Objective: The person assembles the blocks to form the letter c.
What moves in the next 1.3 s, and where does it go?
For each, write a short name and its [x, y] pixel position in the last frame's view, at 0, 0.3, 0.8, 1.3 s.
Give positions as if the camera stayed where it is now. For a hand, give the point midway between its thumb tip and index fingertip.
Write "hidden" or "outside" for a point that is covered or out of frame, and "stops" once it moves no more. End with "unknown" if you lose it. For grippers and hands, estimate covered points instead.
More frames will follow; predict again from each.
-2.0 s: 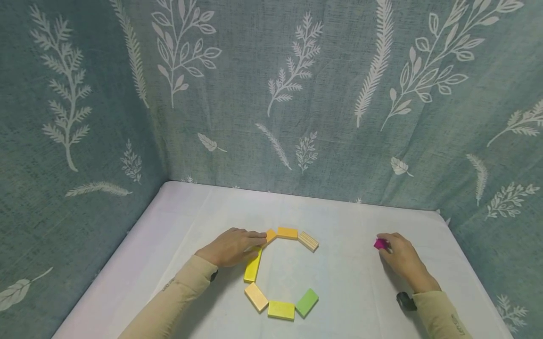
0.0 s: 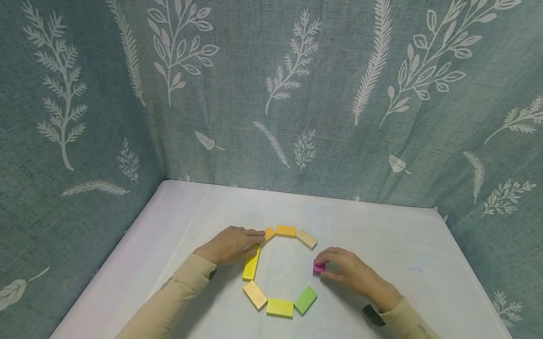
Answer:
small magenta block: [319, 268] [315, 271] [315, 278] [315, 282]
right hand: [312, 269] [308, 274] [308, 281] [307, 286]

